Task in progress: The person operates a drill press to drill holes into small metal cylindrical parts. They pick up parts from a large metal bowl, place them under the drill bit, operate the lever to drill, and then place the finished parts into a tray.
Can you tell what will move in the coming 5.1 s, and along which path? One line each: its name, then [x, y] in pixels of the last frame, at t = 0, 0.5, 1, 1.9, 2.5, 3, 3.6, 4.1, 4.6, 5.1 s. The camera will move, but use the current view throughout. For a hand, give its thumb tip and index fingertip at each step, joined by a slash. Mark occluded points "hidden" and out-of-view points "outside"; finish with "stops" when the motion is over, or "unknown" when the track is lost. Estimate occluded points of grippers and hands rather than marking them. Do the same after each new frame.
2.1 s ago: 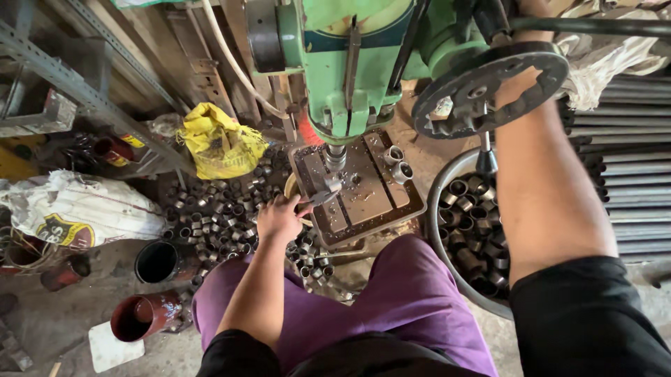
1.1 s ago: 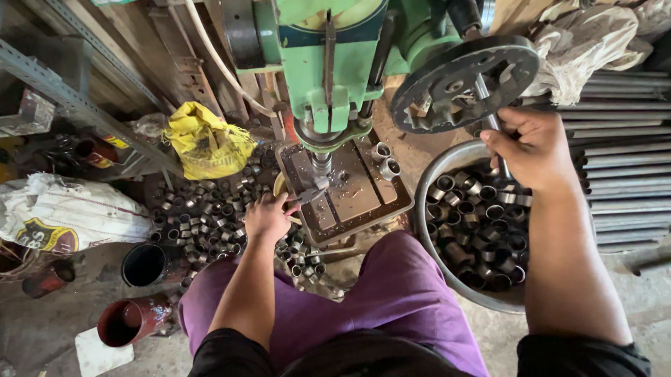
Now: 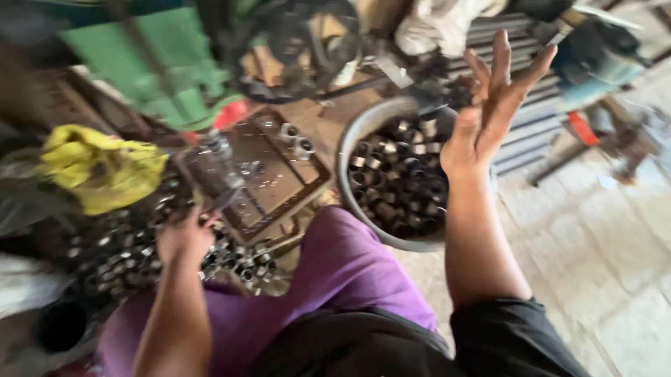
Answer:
metal pliers: [218, 204] [195, 236] [187, 248] [273, 225] [276, 220] [227, 201] [224, 198] [226, 197] [225, 196] [230, 195]
drill press feed lever: [404, 82] [398, 28] [398, 28] [398, 28] [398, 28] [398, 28] [365, 71] [381, 65] [377, 66] [363, 71]
small metal sleeve: [235, 182] [211, 210] hidden hidden hidden hidden hidden hidden hidden hidden
small metal sleeve: hidden hidden hidden [333, 186] [302, 199] [238, 179] stops
left hand: [205, 225]/[200, 206] [182, 263]/[179, 244] [190, 273]/[178, 258] [255, 244]/[266, 232] [255, 247]/[260, 237] [223, 210]/[209, 210] [223, 208]/[210, 205] stops
right hand: [474, 111]/[549, 65] [456, 156]/[456, 152] [434, 166]/[434, 164] [341, 188]/[324, 177] [304, 189]/[293, 180] [395, 105]/[395, 87] [361, 91]/[357, 67] [376, 92]/[369, 87] [370, 87]/[366, 89] [355, 88]/[354, 87]

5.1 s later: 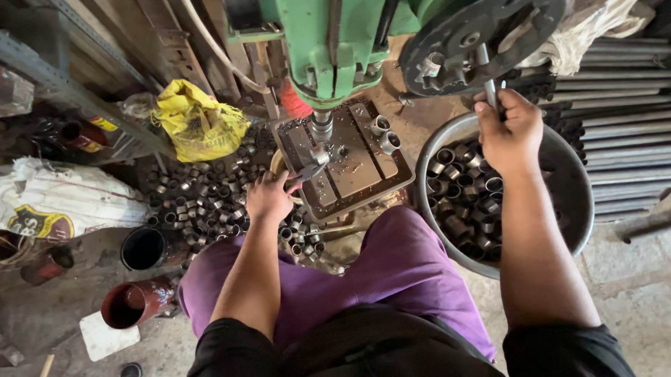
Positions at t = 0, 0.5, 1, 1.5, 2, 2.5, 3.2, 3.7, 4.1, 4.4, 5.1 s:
drill press feed lever: [490, 89] [487, 85] [491, 95] [489, 95] [491, 92] [487, 101] [496, 105] [521, 88] [506, 91] [493, 100] [618, 60]
right hand: [479, 105]/[476, 104] [477, 99]/[475, 101] [479, 104]/[478, 103] [478, 100]/[476, 100] [482, 97]/[474, 101] [499, 86]/[480, 100] [466, 27]/[459, 26] [494, 107]/[497, 103] [493, 94]/[495, 94] [481, 95]/[483, 100] [610, 97]/outside

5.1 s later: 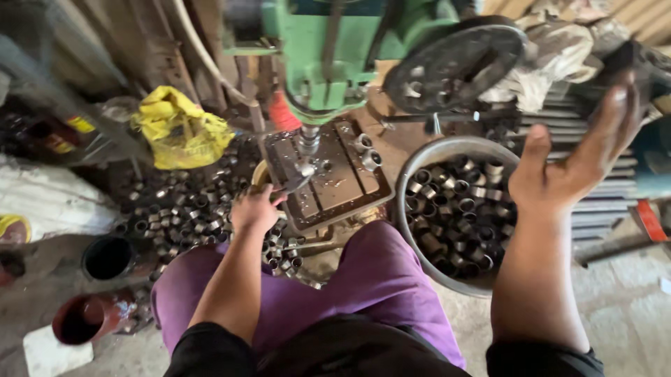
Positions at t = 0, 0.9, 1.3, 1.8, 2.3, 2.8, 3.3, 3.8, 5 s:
metal pliers: [290, 187] [201, 230] [243, 210] [339, 216] [328, 213] [326, 211] [290, 183] stops
drill press feed lever: [566, 89] [541, 77] [541, 77] [541, 77] [541, 77] [541, 77] [541, 77] [504, 107] [474, 113]
small metal sleeve: hidden hidden hidden [381, 201] [356, 196] [349, 194] [306, 167] stops
left hand: [283, 193]/[270, 186] [210, 230]/[186, 218] [231, 236]/[232, 224] [312, 230]/[318, 220] [298, 229]/[312, 225] [296, 224]/[309, 213] [284, 192]/[273, 186] [285, 190]/[278, 177] [284, 192]/[274, 184]
right hand: [559, 119]/[640, 89] [469, 221]/[465, 216] [460, 204]/[461, 205] [391, 206]/[399, 200] [363, 202]/[371, 196] [357, 198]/[363, 192] [499, 156]/[501, 153] [512, 122]/[508, 107] [465, 129]/[464, 126]

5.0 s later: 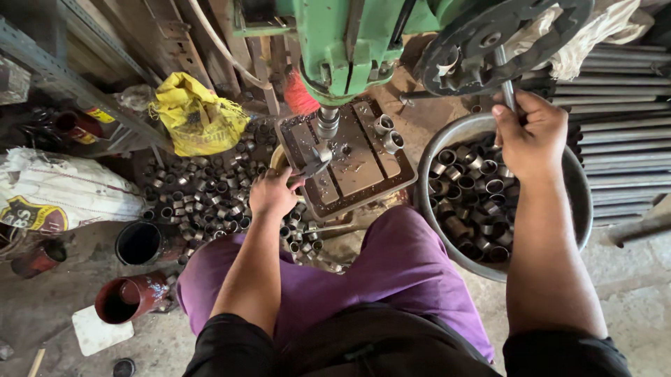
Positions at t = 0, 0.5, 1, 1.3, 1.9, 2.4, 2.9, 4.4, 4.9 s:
metal pliers: [308, 171] [308, 168] [305, 169] [306, 169] [311, 170] [311, 170] [311, 169] [292, 174] [257, 189]
drill press feed lever: [507, 89] [500, 86] [495, 88] [493, 89] [506, 76] [549, 91] [531, 76] [565, 97] [611, 52]
small metal sleeve: [323, 154] [322, 150] [322, 151] [322, 151] [328, 153] [327, 154] [326, 152] [312, 156] [276, 176]
left hand: [302, 180]/[292, 172] [300, 178]/[288, 171] [300, 178]/[287, 172] [300, 178]/[287, 169] [307, 180]/[294, 172] [305, 181]/[292, 171] [305, 178]/[291, 171] [279, 191]/[277, 175] [251, 205]/[239, 193]
right hand: [497, 107]/[495, 103] [489, 102]/[487, 99] [483, 101]/[482, 94] [482, 101]/[479, 95] outside [524, 81]/[534, 49] [521, 99]/[514, 83] [603, 149]/outside [519, 241]/[521, 237]

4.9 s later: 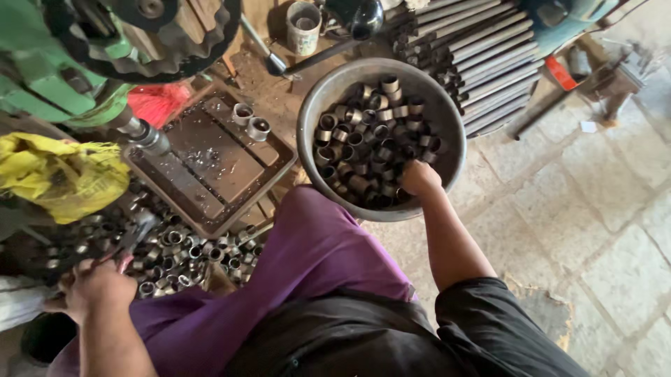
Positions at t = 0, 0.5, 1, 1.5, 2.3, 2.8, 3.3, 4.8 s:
metal pliers: [129, 241] [122, 253] [152, 224] [221, 218] [270, 220] [243, 216] [245, 216] [175, 199]
drill press feed lever: [341, 8] [341, 8] [341, 8] [341, 8] [341, 8] [341, 8] [341, 8] [267, 36]
small metal sleeve: hidden hidden [372, 162] [290, 176] [287, 185] [279, 201] [274, 202] [184, 175]
left hand: [128, 261]/[109, 255] [124, 269]/[91, 277] [154, 253]/[153, 247] [204, 255]/[214, 242] [257, 258]/[259, 253] [237, 248]/[235, 234] [229, 246]/[233, 240] [173, 210]/[159, 209]
right hand: [399, 174]/[401, 170] [383, 178]/[386, 170] [369, 164]/[371, 161] [303, 161]/[283, 164] [299, 173]/[273, 159] [272, 197]/[243, 183] [262, 195]/[242, 190] [296, 56]/[290, 50]

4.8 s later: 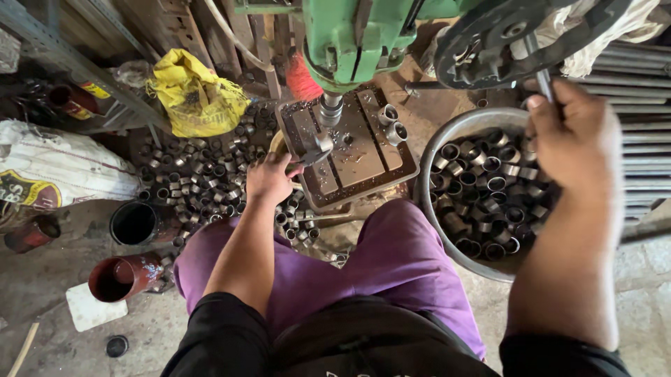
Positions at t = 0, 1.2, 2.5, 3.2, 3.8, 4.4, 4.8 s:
drill press feed lever: [543, 79] [520, 77] [514, 93] [507, 86] [510, 84] [505, 99] [516, 90]
right hand: [536, 102]/[529, 93] [504, 94]/[500, 106] [502, 101]/[499, 115] [499, 89]/[495, 102] [506, 89]/[496, 98] [526, 3]/[500, 16] outside

